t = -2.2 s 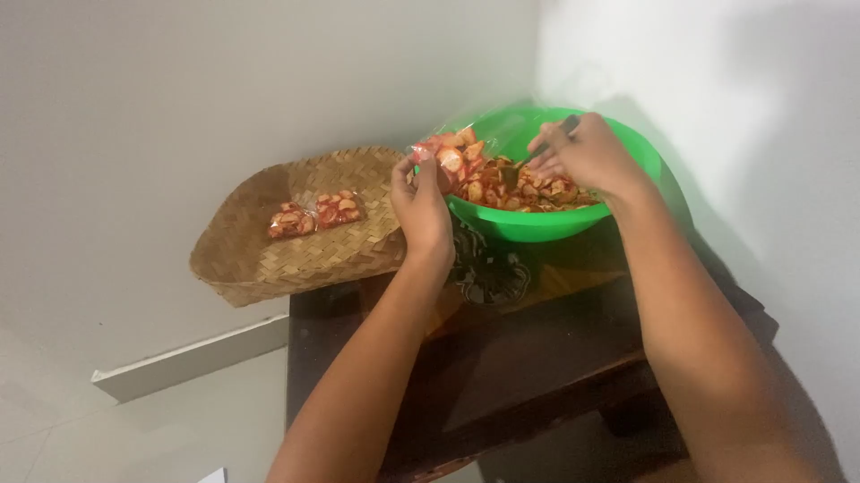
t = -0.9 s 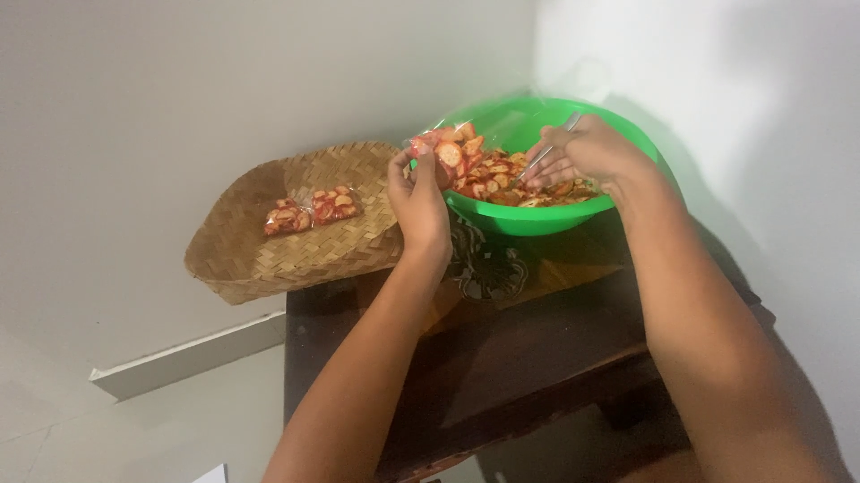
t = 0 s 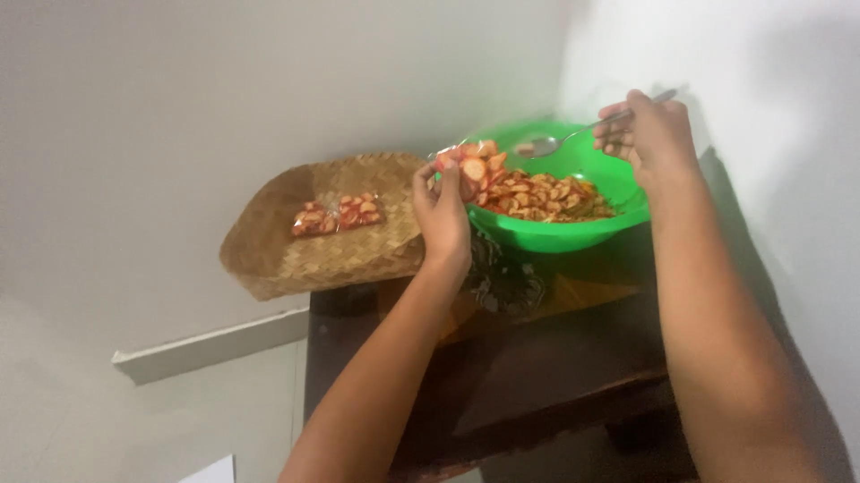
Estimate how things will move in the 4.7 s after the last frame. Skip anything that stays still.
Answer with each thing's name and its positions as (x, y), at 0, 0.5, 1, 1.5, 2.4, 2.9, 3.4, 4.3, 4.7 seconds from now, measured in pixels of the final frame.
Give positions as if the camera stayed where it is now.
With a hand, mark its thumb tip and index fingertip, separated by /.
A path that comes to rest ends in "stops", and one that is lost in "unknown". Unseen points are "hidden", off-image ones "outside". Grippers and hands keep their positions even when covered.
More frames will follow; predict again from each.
clear plastic bag of red crackers: (476, 165) (478, 175) (479, 175) (480, 174) (477, 174) (492, 166) (477, 141) (502, 152) (515, 138)
metal spoon: (595, 125) (567, 146) (613, 125) (594, 163) (614, 120) (591, 95) (633, 77) (573, 208) (573, 208)
left hand: (447, 166)/(444, 164) (446, 179)/(440, 175) (449, 181)/(443, 175) (449, 177)/(447, 173) (447, 177)/(443, 175) (465, 166)/(460, 174) (459, 164)/(454, 162) (506, 170)/(489, 146) (522, 153)/(483, 123)
right hand: (632, 96)/(602, 115) (578, 124)/(573, 142) (626, 89)/(617, 116) (596, 145)/(588, 163) (656, 82)/(631, 101) (611, 55)/(596, 87) (667, 35)/(639, 64) (569, 185)/(586, 161) (525, 106)/(527, 123)

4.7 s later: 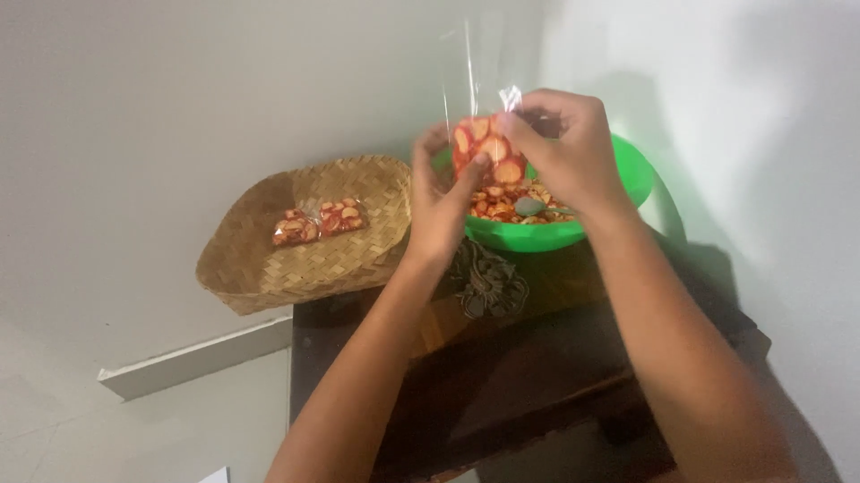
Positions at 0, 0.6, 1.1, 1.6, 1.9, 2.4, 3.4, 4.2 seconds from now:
clear plastic bag of red crackers: (488, 141) (464, 34) (484, 110) (485, 114) (492, 113) (487, 117) (483, 122) (479, 112)
left hand: (495, 157)/(456, 125) (424, 1)/(427, 5) (482, 77)/(467, 71) (461, 83)/(460, 86) (465, 85)/(471, 79) (458, 88)/(465, 79) (446, 99)/(447, 107) (466, 54)/(437, 104)
right hand: (494, 110)/(499, 125) outside (492, 77)/(483, 79) (505, 70)/(494, 74) (512, 66)/(512, 67) (513, 74)/(513, 60) (509, 92)/(513, 101) (506, 80)/(505, 104)

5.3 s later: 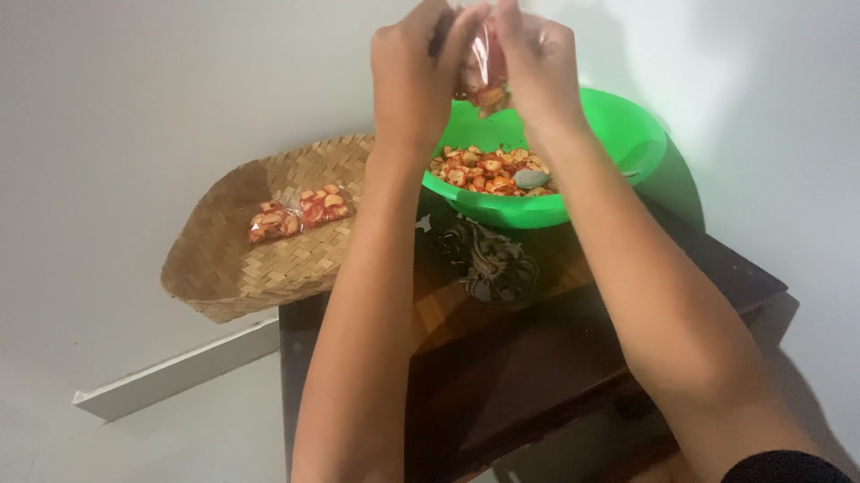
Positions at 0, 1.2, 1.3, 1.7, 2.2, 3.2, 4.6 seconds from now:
clear plastic bag of red crackers: (482, 63) (453, 54) (454, 52) (461, 48) (498, 58) (531, 26) (486, 62)
left hand: (480, 9)/(441, 54) outside/(405, 61) outside/(384, 55) outside (522, 52)/(523, 25) (534, 39)/outside (446, 16)/(431, 75)
right hand: outside/(480, 55) (453, 56)/(463, 59) (465, 48)/(465, 56) (457, 40)/(454, 38) (537, 9)/(483, 30) outside (536, 7)/(549, 75)

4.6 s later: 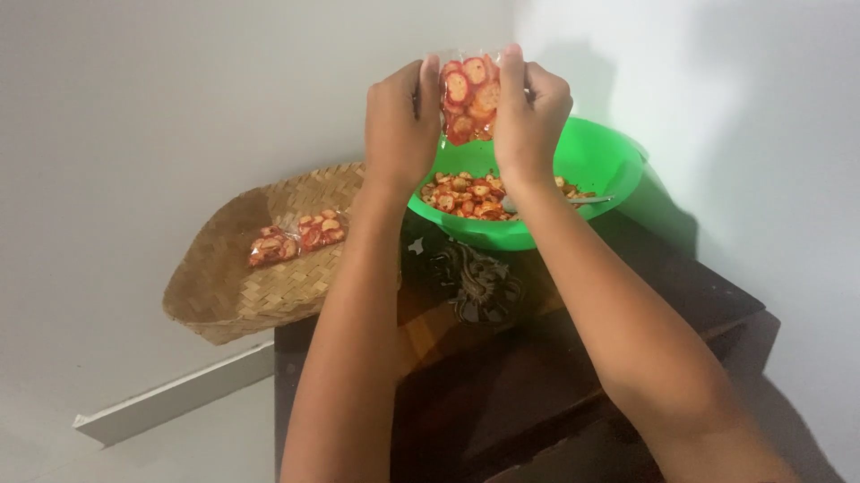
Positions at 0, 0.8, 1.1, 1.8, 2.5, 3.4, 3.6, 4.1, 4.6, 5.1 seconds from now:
clear plastic bag of red crackers: (470, 98) (475, 90) (473, 87) (469, 87) (461, 91) (453, 95) (452, 99) (464, 109) (468, 100) (445, 95)
left hand: (431, 60)/(419, 111) (443, 71)/(439, 127) (440, 72)/(438, 121) (433, 64)/(424, 121) (422, 63)/(418, 132) (400, 50)/(389, 116) (411, 52)/(396, 114) (419, 57)/(405, 118) (423, 50)/(414, 117) (401, 52)/(396, 108)
right hand: (514, 49)/(529, 109) (517, 43)/(516, 93) (517, 44)/(528, 102) (505, 40)/(517, 96) (498, 44)/(508, 101) (494, 51)/(508, 102) (488, 55)/(501, 107) (507, 50)/(508, 106) (518, 44)/(447, 58) (450, 66)/(448, 96)

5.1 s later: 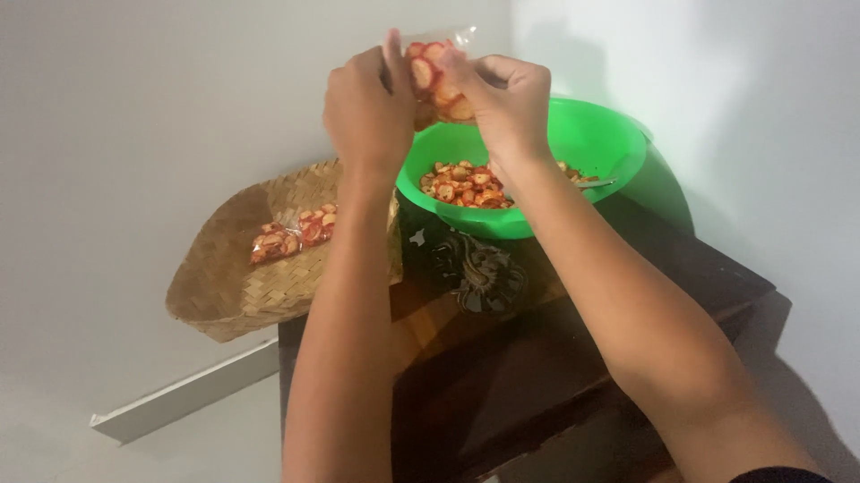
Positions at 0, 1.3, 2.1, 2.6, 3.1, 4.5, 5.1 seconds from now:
clear plastic bag of red crackers: (438, 81) (437, 62) (440, 53) (440, 70) (443, 62) (444, 59) (448, 75)
left hand: (392, 38)/(389, 96) (399, 39)/(391, 92) (418, 55)/(431, 95) (404, 62)/(395, 112) (407, 57)/(392, 110) (412, 55)/(404, 115) (402, 62)/(379, 118)
right hand: (441, 50)/(442, 81) (466, 51)/(460, 50) (474, 42)/(466, 43) (469, 49)/(462, 59) (478, 42)/(470, 52) (511, 26)/(502, 76) (483, 38)/(499, 96)

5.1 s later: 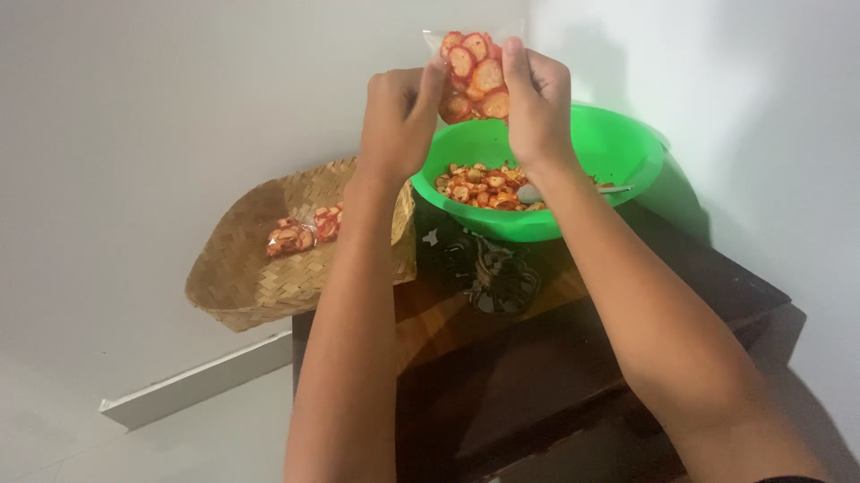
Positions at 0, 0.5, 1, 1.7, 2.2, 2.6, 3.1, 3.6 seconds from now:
clear plastic bag of red crackers: (474, 76) (469, 79) (465, 80) (480, 93) (472, 99) (473, 102) (460, 83) (433, 92)
left hand: (431, 62)/(405, 117) (432, 49)/(417, 117) (431, 51)/(442, 126) (448, 62)/(426, 120) (445, 51)/(421, 110) (445, 51)/(418, 104) (419, 29)/(411, 100) (568, 219)/(575, 217)
right hand: (511, 42)/(523, 99) (506, 45)/(507, 103) (498, 49)/(497, 101) (516, 34)/(532, 93) (507, 41)/(517, 99) (504, 49)/(513, 105) (462, 69)/(480, 74) (439, 75)/(470, 41)

